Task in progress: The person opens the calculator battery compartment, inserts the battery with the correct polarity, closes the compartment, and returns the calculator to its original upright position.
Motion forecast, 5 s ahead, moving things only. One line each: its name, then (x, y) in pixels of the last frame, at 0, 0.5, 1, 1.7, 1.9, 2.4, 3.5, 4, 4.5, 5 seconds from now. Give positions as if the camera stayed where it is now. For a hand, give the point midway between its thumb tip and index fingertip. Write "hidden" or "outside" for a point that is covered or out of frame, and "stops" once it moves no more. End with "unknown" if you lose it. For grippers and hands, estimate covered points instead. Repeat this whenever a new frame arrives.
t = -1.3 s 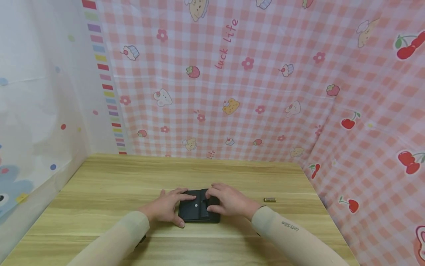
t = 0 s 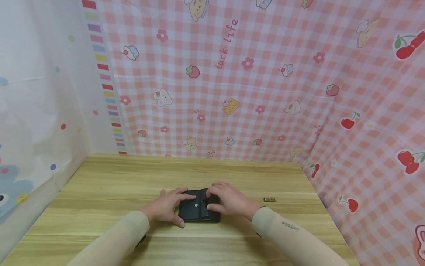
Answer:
small black battery cover: (208, 201) (212, 196) (215, 195) (233, 192) (242, 189) (261, 178) hidden hidden hidden hidden
right hand: (207, 199) (208, 194) (211, 193) (227, 192) (236, 189) (253, 176) (266, 163) (267, 173) (264, 177) (261, 178)

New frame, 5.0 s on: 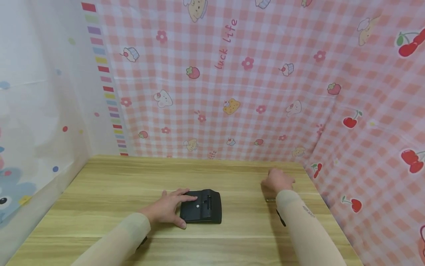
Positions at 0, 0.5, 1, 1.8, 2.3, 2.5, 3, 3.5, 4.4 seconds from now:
right hand: (262, 178) (262, 178) (263, 180) (265, 183) (268, 183) (271, 185) (272, 192) (269, 196) (268, 198)

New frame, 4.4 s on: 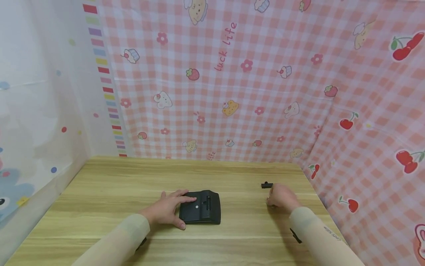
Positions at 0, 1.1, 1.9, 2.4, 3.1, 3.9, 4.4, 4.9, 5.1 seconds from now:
gold and black battery: (268, 200) (268, 181) (248, 173) (232, 175) (212, 193) (209, 200) stops
right hand: (267, 198) (260, 179) (245, 167) (231, 172) (210, 191) (207, 196) stops

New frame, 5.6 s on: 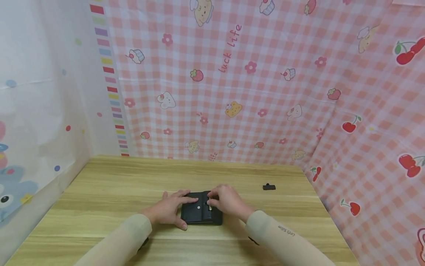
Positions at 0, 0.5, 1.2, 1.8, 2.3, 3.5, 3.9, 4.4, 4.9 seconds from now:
right hand: (207, 196) (207, 196) (209, 204) (209, 204) stops

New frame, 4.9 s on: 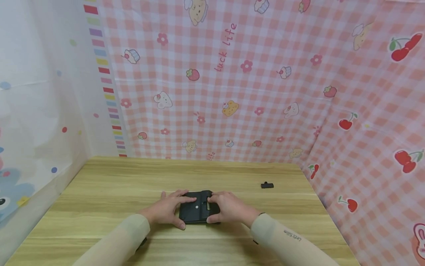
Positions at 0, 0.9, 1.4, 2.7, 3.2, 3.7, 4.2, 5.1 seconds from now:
right hand: (207, 206) (206, 203) (217, 195) (263, 168) (264, 169) (263, 172) (261, 176) (259, 180)

